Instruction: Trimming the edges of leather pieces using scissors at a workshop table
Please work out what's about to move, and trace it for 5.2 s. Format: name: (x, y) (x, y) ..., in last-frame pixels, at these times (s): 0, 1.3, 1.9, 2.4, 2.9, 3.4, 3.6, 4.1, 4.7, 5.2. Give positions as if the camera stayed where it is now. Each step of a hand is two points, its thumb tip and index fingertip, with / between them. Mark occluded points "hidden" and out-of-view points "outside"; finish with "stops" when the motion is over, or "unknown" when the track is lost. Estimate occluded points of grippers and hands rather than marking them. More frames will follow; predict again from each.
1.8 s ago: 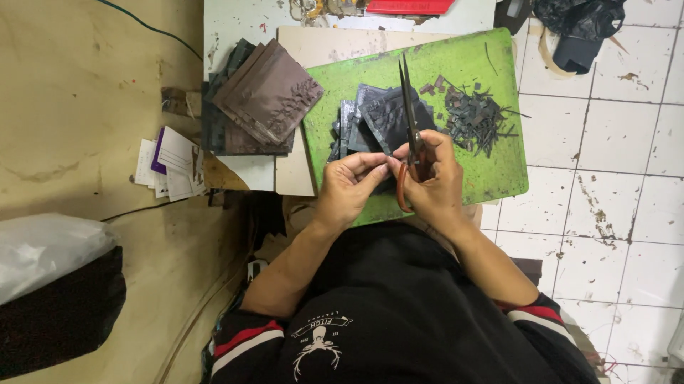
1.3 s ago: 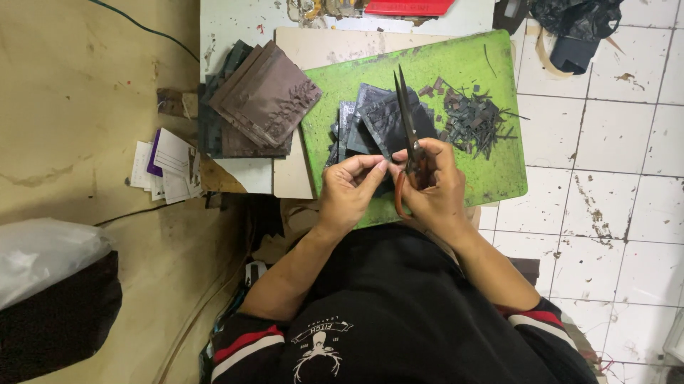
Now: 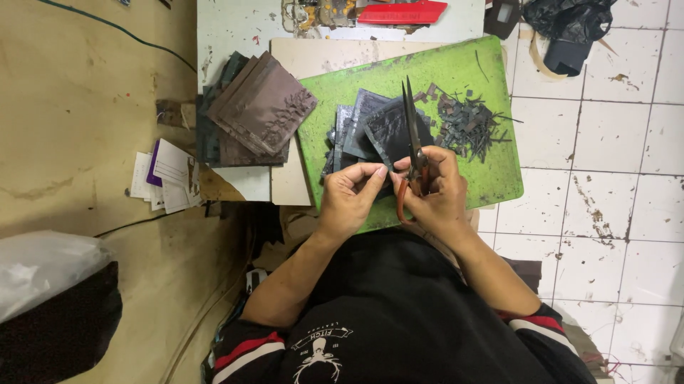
right hand: (393, 176)/(419, 154) (391, 165)/(420, 144) (393, 165)/(423, 146) (396, 168)/(424, 150) (397, 170)/(424, 156) (399, 170)/(423, 155) (397, 169)/(421, 153) (389, 168)/(420, 149) (393, 162)/(416, 147) (393, 169)/(421, 152)

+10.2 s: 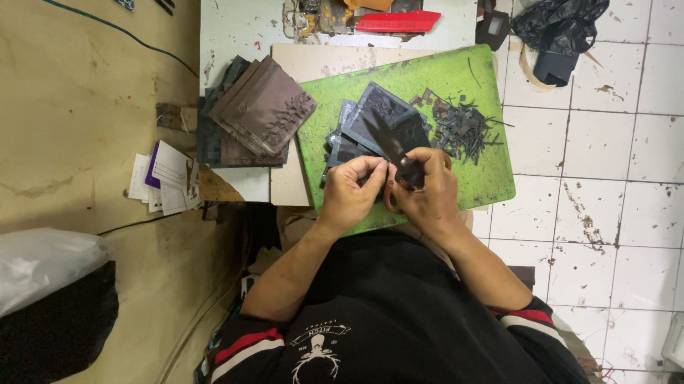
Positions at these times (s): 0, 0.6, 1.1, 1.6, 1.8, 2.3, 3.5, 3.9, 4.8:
scissors with copper-brown handles: (404, 165) (409, 161) (410, 143) (416, 210) (412, 226) (405, 224) (400, 218) (395, 213) (403, 212)
dark grey leather piece: (406, 139) (407, 135) (399, 133) (391, 134) (391, 135) (391, 136) (391, 134) (393, 133) (396, 131)
left hand: (391, 166)/(398, 166) (387, 164)/(394, 162) (376, 155)/(381, 155) (358, 150)/(362, 150) (357, 150)/(361, 150) (355, 151)/(360, 151) (360, 152)/(361, 152) (359, 154)/(362, 152) (362, 157)/(366, 157)
right hand: (395, 174)/(414, 159) (400, 163)/(421, 152) (385, 149)/(408, 135) (442, 210)/(398, 218) (444, 216)/(395, 240) (432, 213)/(390, 237) (425, 209)/(385, 232) (421, 206)/(378, 224) (427, 205)/(388, 208)

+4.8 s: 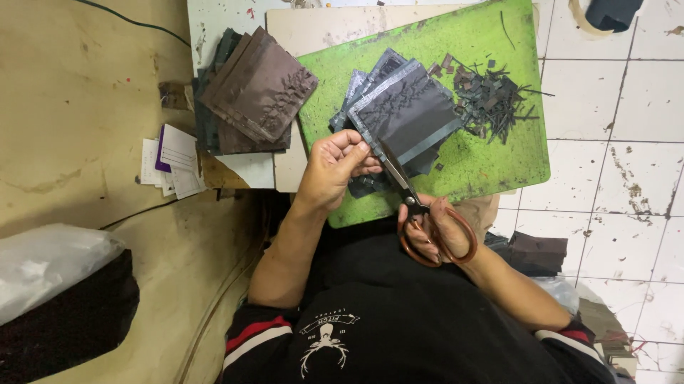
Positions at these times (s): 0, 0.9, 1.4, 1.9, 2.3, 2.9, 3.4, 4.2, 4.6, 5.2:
scissors with copper-brown handles: (413, 203) (410, 205) (407, 200) (409, 202) (421, 204) (411, 201) (414, 201) (439, 186) (436, 185) (458, 131)
dark grey leather piece: (405, 113) (407, 120) (408, 120) (410, 122) (405, 127) (406, 125) (408, 125) (396, 124) (397, 120) (395, 131)
left hand: (366, 144)/(371, 144) (369, 144)/(376, 144) (369, 146)/(375, 146) (372, 148)/(377, 148) (374, 149)/(378, 150) (375, 152)/(379, 153) (376, 151)/(379, 154) (361, 147)/(372, 145) (354, 134)/(372, 136) (360, 149)/(360, 141)
right hand: (440, 196)/(397, 197) (431, 197)/(395, 213) (429, 192)/(387, 201) (428, 196)/(395, 218) (454, 187)/(408, 223) (444, 189)/(396, 208) (433, 191)/(403, 219) (462, 180)/(422, 199) (454, 180)/(418, 197) (483, 112)/(434, 135)

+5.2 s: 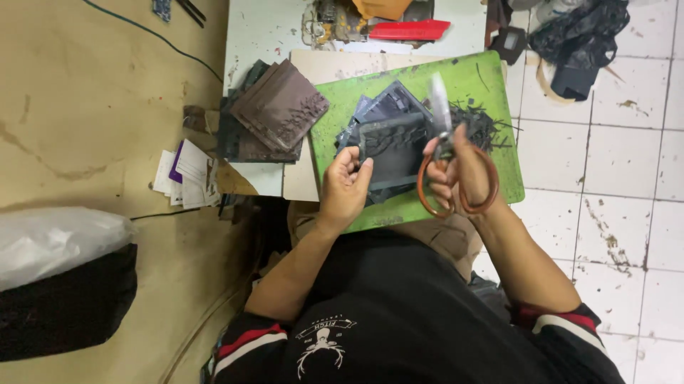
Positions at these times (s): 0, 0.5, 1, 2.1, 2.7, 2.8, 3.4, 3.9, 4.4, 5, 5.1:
scissors with copper-brown handles: (447, 144) (433, 157) (441, 161) (491, 176) (437, 146) (440, 143) (449, 119) (448, 113) (446, 115) (389, 153) (391, 153)
dark grey leather piece: (393, 151) (282, 105) (288, 100) (280, 67) stops
dark grey leather piece: (395, 105) (395, 105) (395, 105) (406, 117) (399, 115) (401, 116) (394, 135) (398, 137) (392, 138) stops
left hand: (363, 161)/(364, 155) (267, 127)/(261, 125) (309, 120)/(252, 97) (423, 139)/(427, 107) (409, 134)/(379, 105) (405, 124)/(383, 107) (356, 148)/(356, 136) (361, 163)/(368, 153) (360, 163)/(364, 159) (372, 175)/(376, 167) (372, 174)/(376, 168)
right hand: (465, 127)/(427, 148) (446, 145)/(414, 162) (454, 152)/(423, 167) (504, 171)/(469, 177) (448, 134)/(422, 157) (451, 126)/(424, 151) (424, 137)/(433, 126) (422, 128)/(433, 114) (421, 120)/(436, 106) (373, 162)/(382, 154) (376, 161)/(382, 154)

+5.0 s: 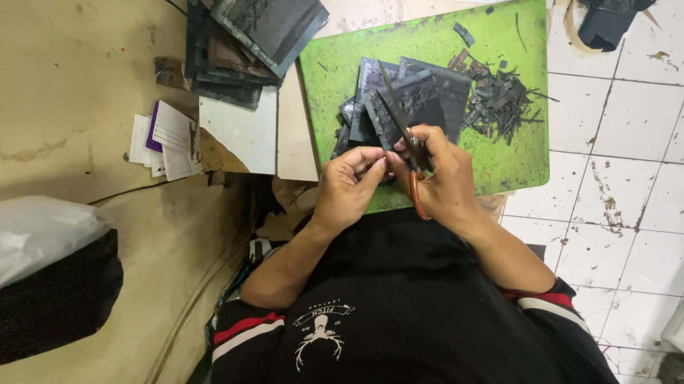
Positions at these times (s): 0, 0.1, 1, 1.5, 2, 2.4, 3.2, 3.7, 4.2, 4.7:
scissors with copper-brown handles: (410, 144) (412, 144) (426, 145) (420, 143) (415, 141) (418, 142) (420, 142) (418, 144) (414, 148) (425, 136)
right hand: (389, 153)/(402, 145) (393, 152)/(402, 146) (407, 151)/(417, 142) (406, 152)/(411, 142) (395, 148)/(408, 138) (399, 148)/(407, 140) (399, 154)/(408, 144) (403, 151)/(407, 143) (400, 154)/(410, 142) (408, 148)/(415, 134)

